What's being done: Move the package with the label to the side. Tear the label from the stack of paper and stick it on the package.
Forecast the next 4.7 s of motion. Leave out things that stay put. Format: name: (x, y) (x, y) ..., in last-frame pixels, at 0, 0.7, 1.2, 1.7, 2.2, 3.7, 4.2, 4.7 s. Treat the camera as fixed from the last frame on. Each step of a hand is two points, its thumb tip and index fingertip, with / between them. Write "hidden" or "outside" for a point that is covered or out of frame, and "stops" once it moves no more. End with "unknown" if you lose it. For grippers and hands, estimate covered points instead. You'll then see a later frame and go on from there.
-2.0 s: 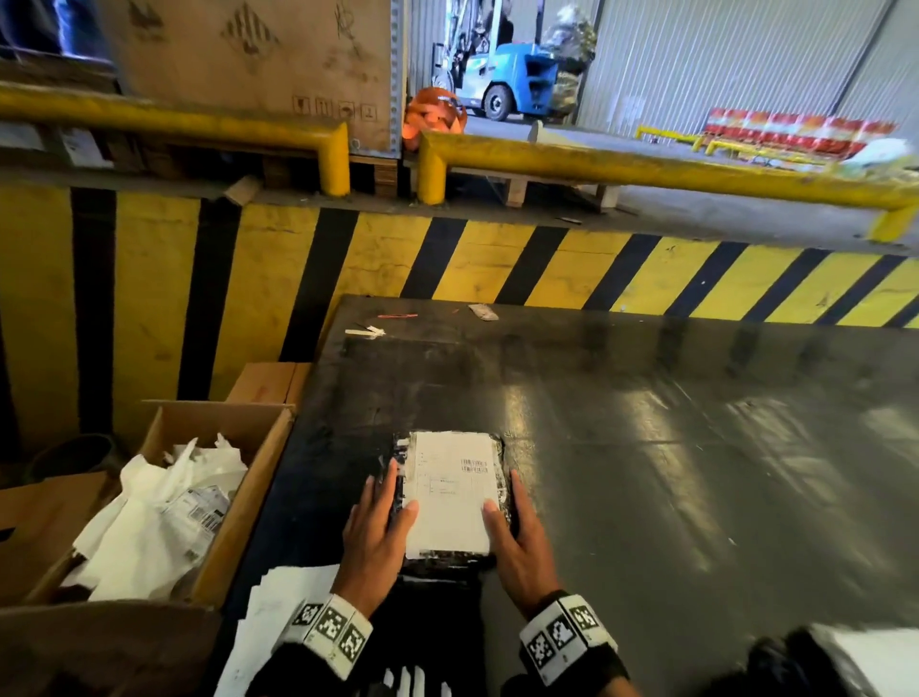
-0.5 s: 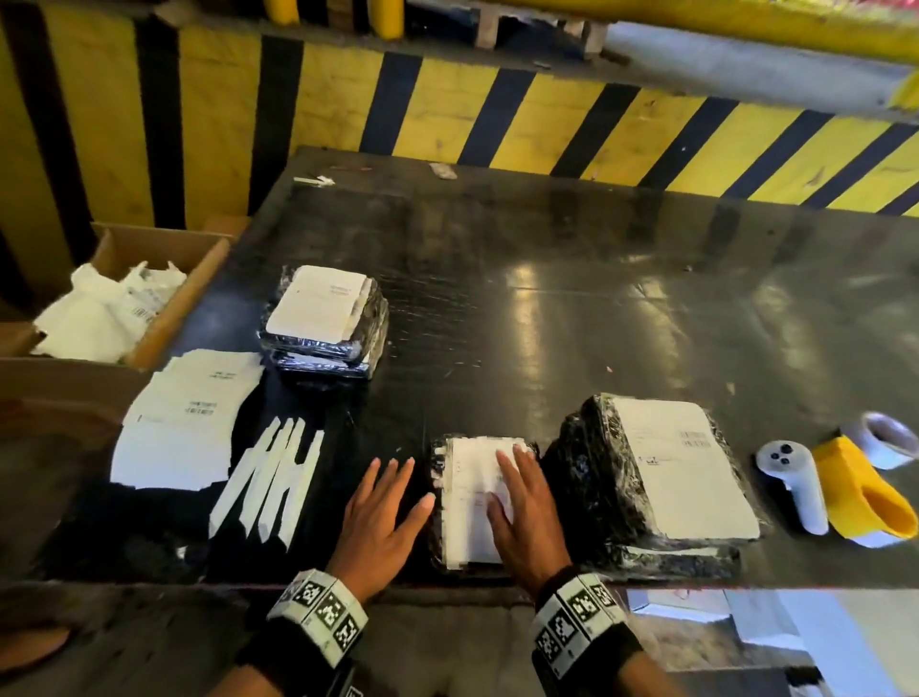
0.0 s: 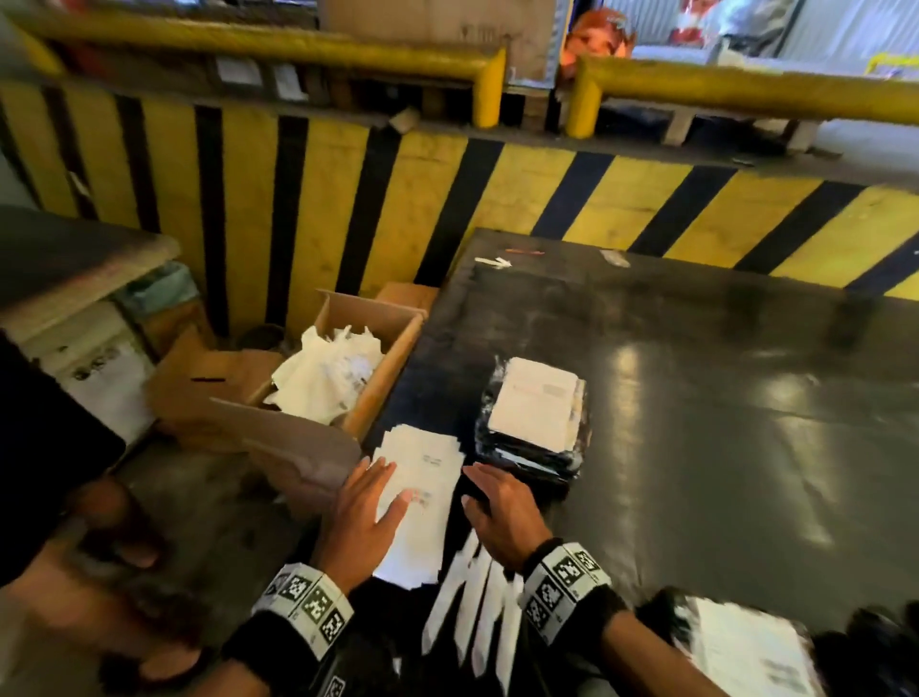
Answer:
white barcode shipping label: (412, 525) (412, 525) (400, 511) (405, 459) (413, 428) (412, 408) (441, 417) (503, 430)
curled white label backing paper: hidden hidden hidden hidden hidden (614, 439) (503, 610) (493, 597)
left hand: (413, 491)/(395, 467) (380, 474)/(380, 453) (388, 469)/(385, 446) (376, 431)/(369, 412) (390, 388)/(379, 373) (365, 374)/(367, 380) (421, 400)/(425, 405) (481, 439)/(488, 443)
right hand: (463, 495)/(464, 470) (434, 484)/(429, 465) (429, 476)/(444, 451) (443, 443)/(444, 437) (455, 473)/(450, 482) (637, 417)/(629, 427) (493, 570)/(496, 580) (514, 407)/(506, 435)

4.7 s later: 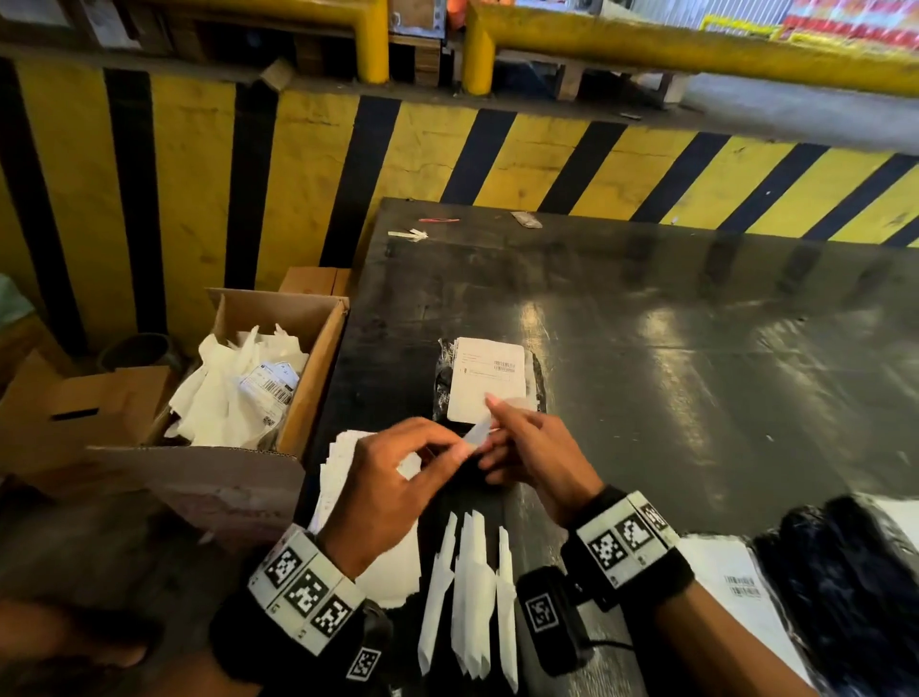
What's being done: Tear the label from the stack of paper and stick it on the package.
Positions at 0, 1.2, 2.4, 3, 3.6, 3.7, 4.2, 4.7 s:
white barcode shipping label: (481, 428) (493, 376) (494, 359) (487, 378) (488, 388) (487, 387) (483, 388) (481, 395)
left hand: (464, 446)/(471, 448) (471, 359)/(463, 364) (465, 353)/(457, 365) (453, 373)/(443, 384) (457, 366)/(449, 375) (457, 365)/(451, 372) (453, 358)/(445, 366) (451, 370)/(444, 379)
right hand: (485, 399)/(479, 430) (523, 362)/(534, 371) (526, 349)/(531, 364) (520, 376)/(525, 388) (521, 374)/(527, 387) (519, 372)/(526, 385) (513, 369)/(519, 380) (514, 377)/(518, 386)

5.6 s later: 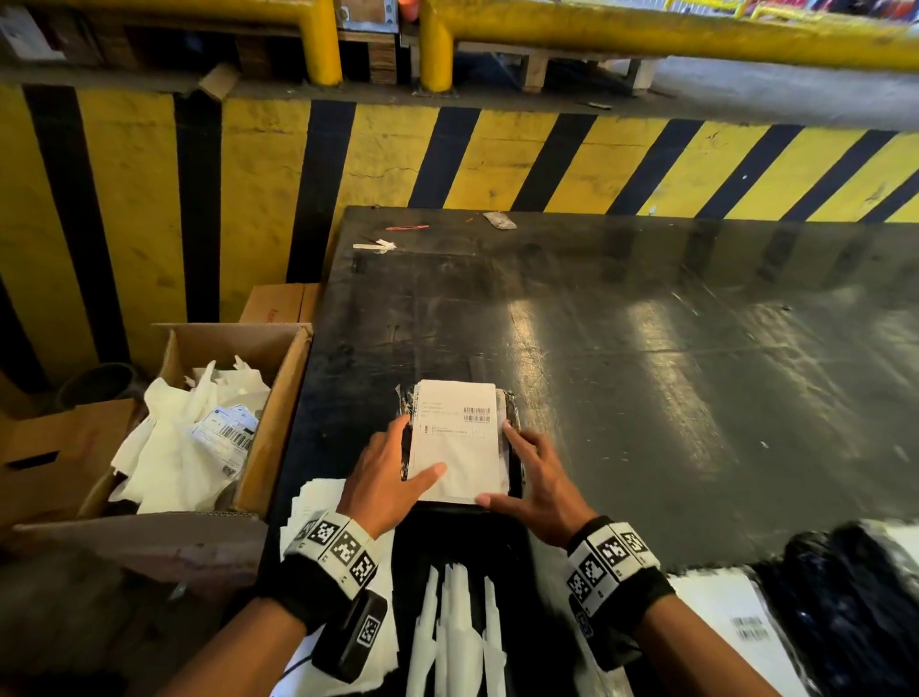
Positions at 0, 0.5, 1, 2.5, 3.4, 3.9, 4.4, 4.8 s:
left hand: (442, 464)/(407, 411) (453, 476)/(408, 409) (453, 469)/(408, 409) (454, 469)/(407, 410) (449, 504)/(449, 471) (429, 543)/(436, 496) (419, 511)/(416, 482) (413, 487)/(416, 439)
right hand: (475, 498)/(506, 422) (473, 492)/(464, 453) (464, 420)/(467, 388) (472, 504)/(473, 477) (470, 500)/(470, 430) stops

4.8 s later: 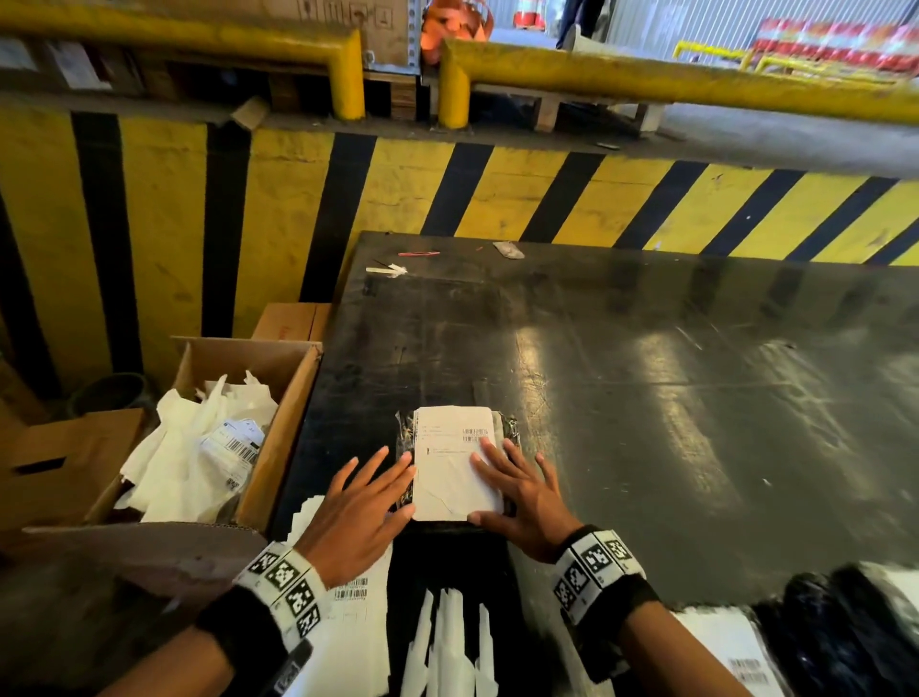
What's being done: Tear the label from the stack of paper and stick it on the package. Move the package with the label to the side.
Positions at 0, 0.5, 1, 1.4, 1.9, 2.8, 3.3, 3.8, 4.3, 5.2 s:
black plastic-wrapped package with white label: (457, 466) (458, 466) (558, 511) (683, 645) (669, 652) (778, 669) stops
white barcode shipping label: (455, 464) (457, 465) (584, 526) outside outside (743, 681) stops
white barcode shipping label: hidden hidden (337, 638) (337, 638) (337, 638) (337, 638) (343, 573) (316, 508) (339, 575) (328, 475)
left hand: (412, 506)/(418, 460) (423, 463)/(398, 427) (542, 523)/(505, 462) outside/(666, 620) outside/(689, 655) (323, 607)/(305, 587) (312, 565)/(294, 518) (285, 454)/(254, 422) (321, 486)/(322, 473) (248, 473)/(257, 492)
right hand: (469, 521)/(471, 450) (477, 477)/(511, 438) (619, 553)/(650, 489) outside/(818, 644) outside/(815, 659) (391, 578)/(393, 548) (381, 525)/(387, 501) (380, 575)/(372, 584) (380, 536)/(365, 546) (619, 456)/(615, 477)

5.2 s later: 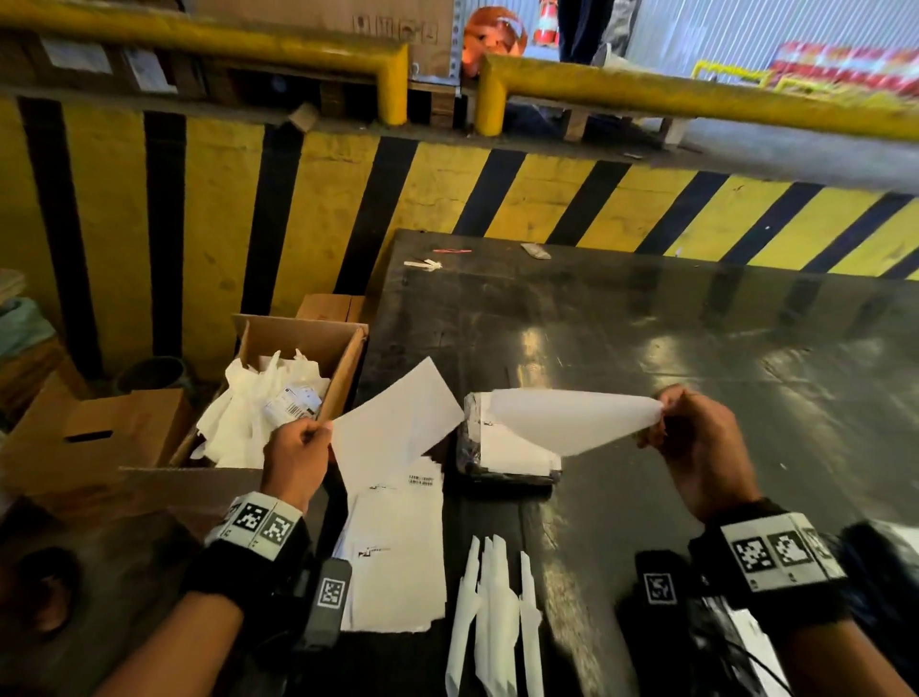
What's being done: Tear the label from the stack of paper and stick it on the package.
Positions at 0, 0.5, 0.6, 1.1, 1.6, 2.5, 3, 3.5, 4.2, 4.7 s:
white barcode shipping label: (395, 425) (419, 440) (434, 454) (498, 482) (518, 433) (514, 422) (512, 434) (512, 435) (505, 439) (504, 443)
curled white label backing paper: (572, 418) (495, 612) (495, 611) (493, 620) stops
left hand: (326, 420)/(334, 437) (401, 432)/(409, 446) (408, 442)/(415, 455) (479, 475)/(483, 475) (471, 416)/(467, 414) (485, 413)/(482, 410) (486, 420)/(481, 417) (495, 431)/(472, 410) (500, 463)/(487, 416) (498, 463)/(490, 419)
right hand: (660, 405)/(660, 415) (507, 569)/(513, 587) (502, 587)/(501, 595) (533, 441)/(515, 492) (540, 421)/(539, 424) (538, 420)/(541, 409) (534, 436)/(543, 416) (529, 444)/(553, 415) (515, 455)/(520, 421) (508, 417)/(521, 398)

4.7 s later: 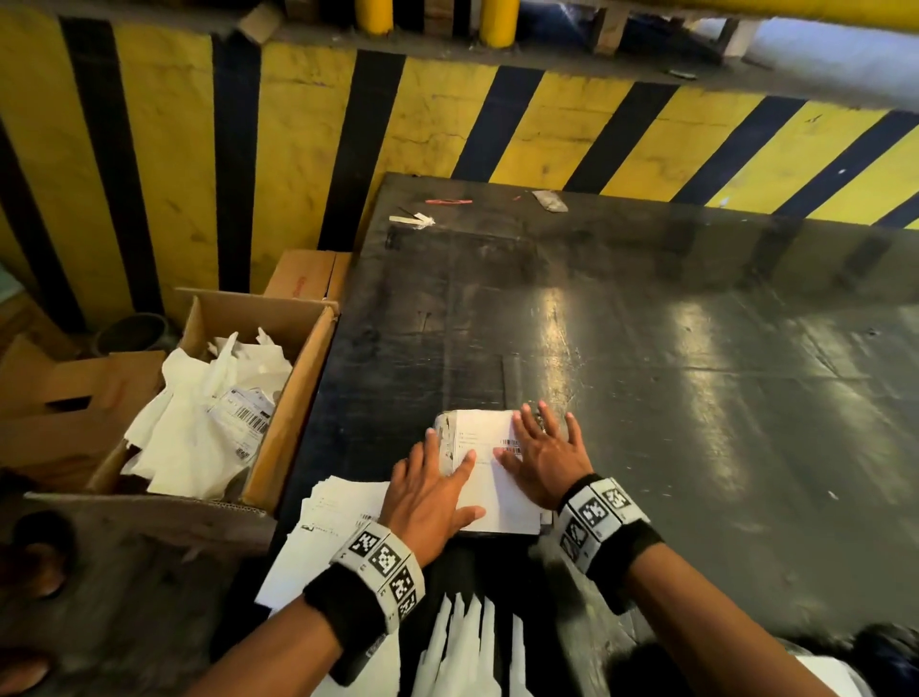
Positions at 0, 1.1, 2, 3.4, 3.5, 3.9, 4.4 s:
white barcode shipping label: (490, 470) (496, 474) (488, 451) stops
left hand: (479, 504)/(473, 442) (487, 523)/(483, 451) (487, 522)/(480, 451) (429, 580)/(473, 521) (417, 577)/(459, 521) (471, 527)/(481, 484) (484, 485)/(487, 444)
right hand: (495, 444)/(514, 412) (457, 441)/(452, 418) (496, 507)/(492, 458) (529, 521)/(520, 460) (528, 521)/(521, 461) (523, 522)/(521, 461) (518, 520)/(520, 458)

